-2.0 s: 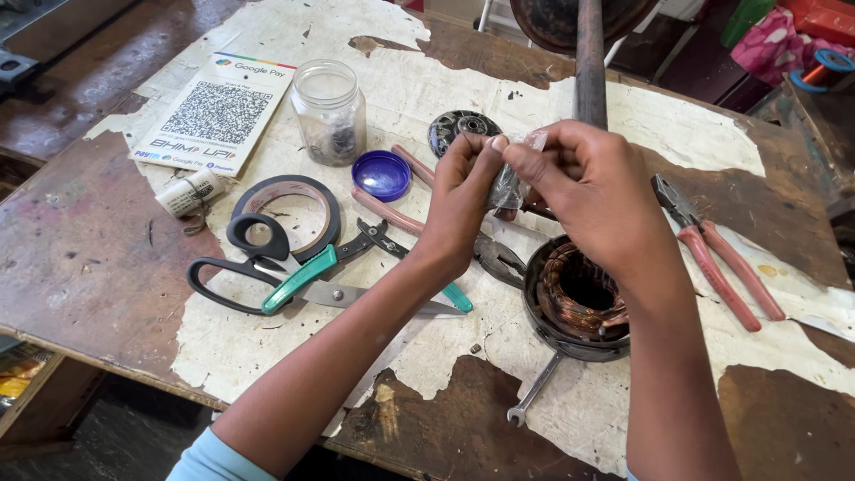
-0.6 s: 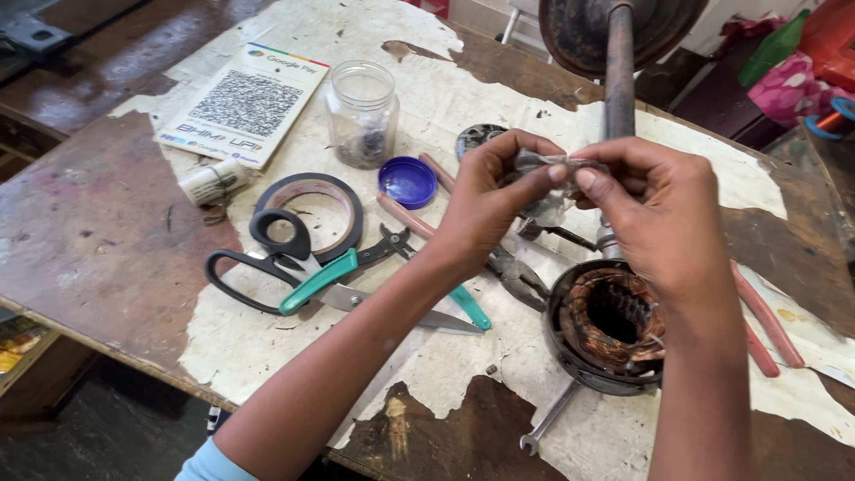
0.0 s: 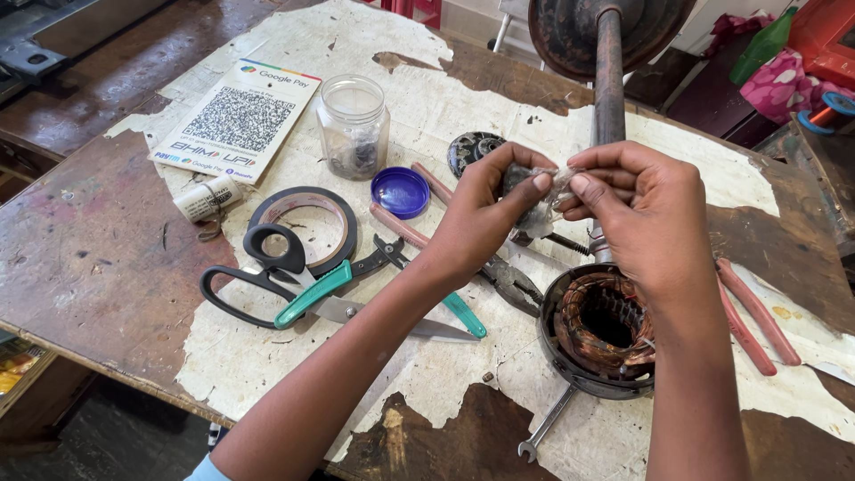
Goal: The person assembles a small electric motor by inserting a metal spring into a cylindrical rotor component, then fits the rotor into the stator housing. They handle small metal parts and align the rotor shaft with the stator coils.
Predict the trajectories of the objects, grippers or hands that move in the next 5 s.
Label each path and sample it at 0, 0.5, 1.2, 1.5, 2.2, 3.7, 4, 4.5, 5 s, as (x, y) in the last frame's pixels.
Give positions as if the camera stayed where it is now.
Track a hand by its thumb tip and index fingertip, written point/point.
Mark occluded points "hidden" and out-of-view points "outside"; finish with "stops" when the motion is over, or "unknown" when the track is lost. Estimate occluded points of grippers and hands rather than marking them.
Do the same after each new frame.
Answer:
small clear plastic bag of washers: (540, 198) (529, 193) (538, 185) (539, 189) (533, 173) (556, 164) (554, 165) (536, 187) (543, 190)
left hand: (550, 179)/(552, 177) (532, 169)/(533, 167) (525, 151)/(531, 148) (562, 192)/(549, 159) (522, 142)/(525, 179) (524, 145)/(527, 149) (529, 155)/(527, 163) (535, 162)/(533, 179) (531, 154)/(529, 175)
right hand: (574, 176)/(568, 164) (576, 178)/(568, 155) (575, 178)/(568, 173) (600, 160)/(591, 159) (568, 182)/(558, 178) (573, 180)/(554, 181) (571, 177)/(552, 173) (554, 182)/(549, 165) (562, 178)/(558, 173)

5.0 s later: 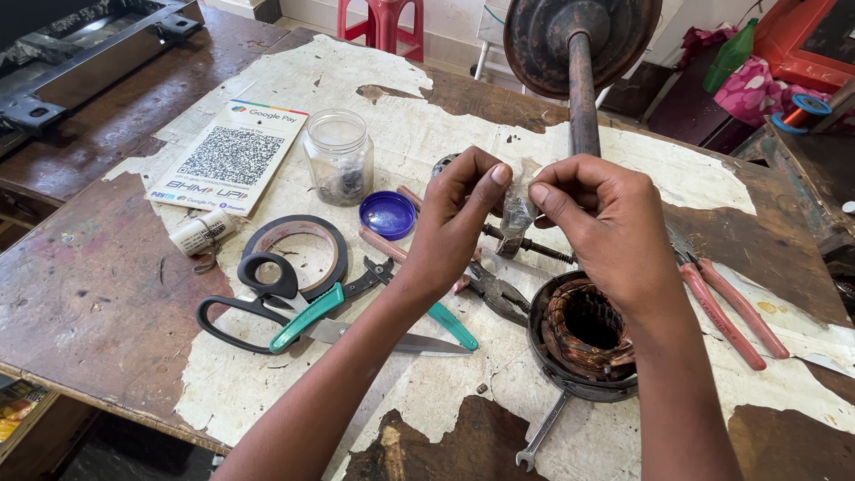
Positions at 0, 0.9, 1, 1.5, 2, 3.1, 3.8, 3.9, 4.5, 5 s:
small clear plastic bag of washers: (518, 204) (504, 223) (505, 228) (506, 217) (507, 220) (532, 209) (517, 219) stops
left hand: (503, 172)/(505, 191) (505, 177)/(490, 188) (506, 182)/(493, 193) (506, 174)/(500, 201) (513, 187)/(505, 204) (556, 253)/(538, 184) (551, 230)/(543, 213) (543, 230)/(532, 217) (536, 226)/(530, 207) (523, 235)/(535, 186)
right hand: (534, 192)/(531, 188) (520, 222)/(522, 199) (518, 225)/(519, 205) (530, 209)/(531, 202) (520, 233)/(525, 203) (555, 201)/(561, 194) (533, 209)/(533, 194) (536, 211)/(540, 202) (543, 209)/(532, 197) (533, 208)/(533, 202)

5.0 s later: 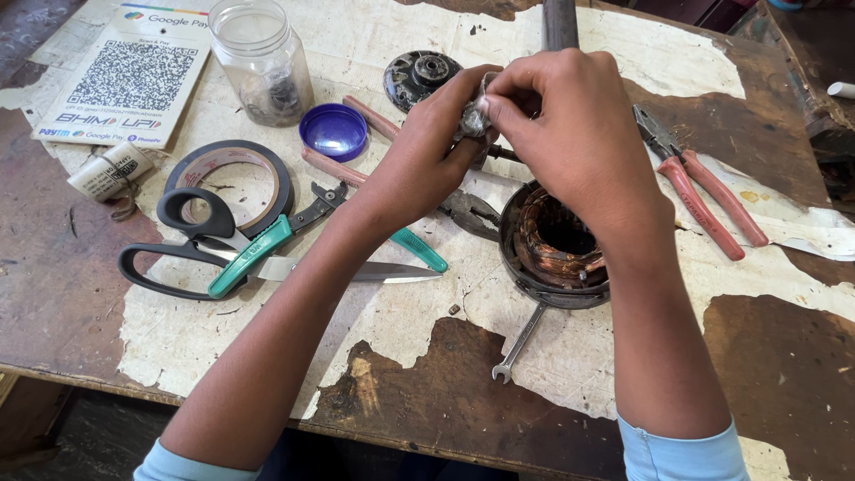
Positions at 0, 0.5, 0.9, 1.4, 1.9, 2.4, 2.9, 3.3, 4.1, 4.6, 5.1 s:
small clear plastic bag of washers: (474, 116) (475, 123) (484, 122) (483, 120) (483, 115) (490, 116) (481, 105) (456, 95) (197, 31) hidden hidden
left hand: (484, 138)/(494, 73) (461, 150)/(494, 68) (468, 154)/(498, 84) (461, 154)/(489, 110) (465, 150)/(494, 93) (476, 149)/(496, 98) (479, 139)/(475, 114) (487, 111)/(467, 71) (216, 32)/(190, 13) (197, 101)/(199, 87) (191, 91)/(157, 42)
right hand: (491, 100)/(492, 93) (487, 122)/(484, 100) (489, 125)/(494, 115) (489, 120)/(496, 117) (486, 121)/(491, 109) (483, 117)/(494, 118) (491, 101)/(497, 102) (510, 75)/(497, 77) (519, 78)/(510, 83) (518, 81)/(512, 87) (529, 73)/(522, 80)

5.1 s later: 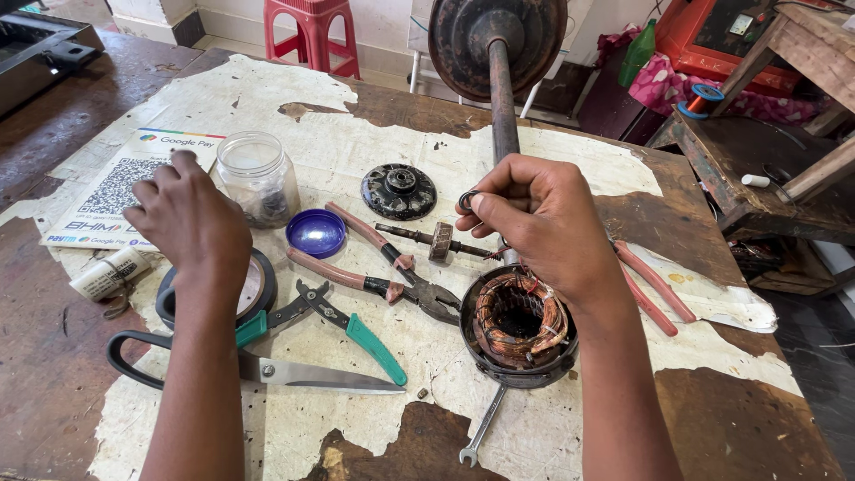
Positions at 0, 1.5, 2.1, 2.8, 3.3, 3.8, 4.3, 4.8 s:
small black washer: (468, 202) (437, 205) (437, 212) (438, 194) (478, 177) (511, 175) (514, 182) (525, 168)
metal rotor with shaft: (441, 242) (441, 242) (441, 242) (441, 242) (441, 242) (442, 249) (446, 250) (408, 178)
left hand: (199, 203)/(177, 166) (430, 202)/(431, 207) (428, 213)/(433, 219) (424, 196)/(432, 208) (454, 257)/(451, 201) (434, 254)/(445, 225) (413, 254)/(445, 212) (400, 203)/(393, 151)
right hand: (475, 198)/(471, 202) (443, 216)/(438, 201) (434, 232)/(425, 200) (437, 210)/(433, 181) (477, 195)/(474, 164) (504, 190)/(505, 165) (507, 197)/(506, 171) (516, 180)/(516, 155)

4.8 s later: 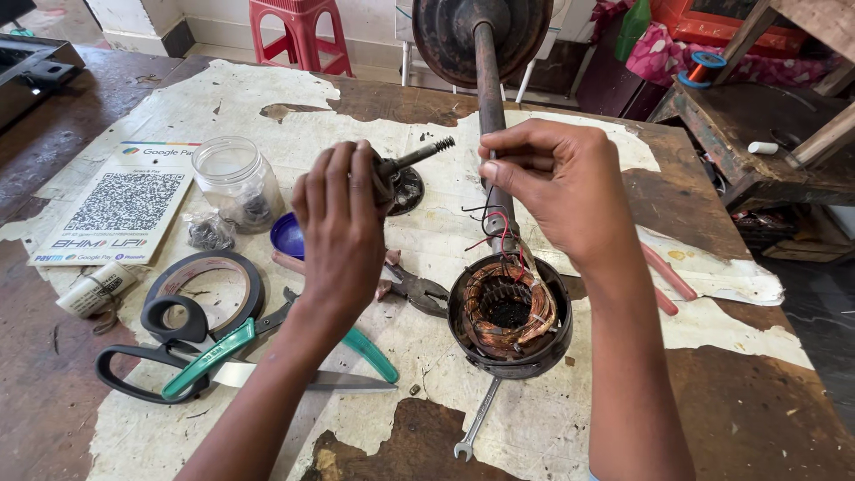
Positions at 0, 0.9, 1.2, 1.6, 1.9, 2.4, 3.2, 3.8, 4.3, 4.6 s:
small black washer: (492, 155) (479, 162) (480, 162) (474, 173) (457, 180) (448, 182) (437, 191) (431, 190) (430, 186) (432, 183)
metal rotor with shaft: (374, 175) (383, 189) (382, 190) (385, 191) (389, 195) (392, 197) (395, 201) (394, 199) (386, 198) (381, 197)
left hand: (374, 201)/(359, 149) (389, 212)/(375, 155) (399, 210)/(375, 154) (399, 211)/(379, 157) (410, 216)/(393, 161) (416, 220)/(400, 164) (419, 221)/(407, 169) (416, 224)/(397, 170) (416, 219)/(395, 165) (416, 221)/(393, 163)
right hand: (483, 168)/(481, 143) (475, 178)/(470, 146) (479, 179)/(473, 148) (478, 190)/(466, 160) (458, 198)/(450, 170) (445, 200)/(450, 170) (435, 213)/(441, 173) (436, 211)/(437, 176) (433, 207)/(436, 165) (433, 204)/(436, 130)

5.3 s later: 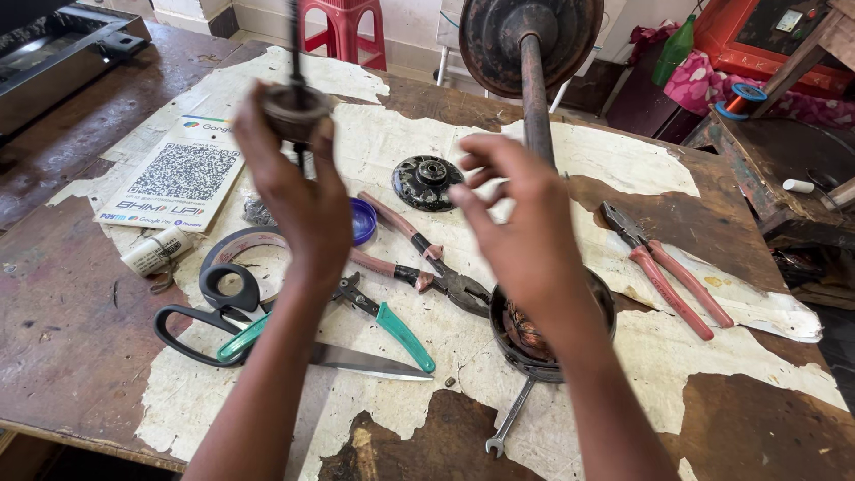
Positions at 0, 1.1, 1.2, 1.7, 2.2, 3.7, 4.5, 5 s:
small clear plastic bag of washers: (256, 211) (274, 221) (276, 219) (291, 213) hidden (532, 152) (500, 172) (469, 193)
metal rotor with shaft: (297, 110) (182, 105) (186, 105) (209, 104) (235, 108) (443, 224) (452, 234) (452, 234)
left hand: (320, 117)/(265, 89) (221, 99)/(155, 84) (227, 98)/(161, 83) (248, 100)/(177, 78) (273, 109)/(207, 82) (446, 249)/(444, 203) (468, 211)/(454, 173) (459, 199)/(457, 180)
right hand: (455, 197)/(458, 156) (285, 247)/(270, 201) (285, 237)/(271, 196) (292, 224)/(293, 208) (290, 215)/(290, 212) (566, 130)/(564, 136) (522, 158)/(517, 158) (483, 166)/(482, 176)

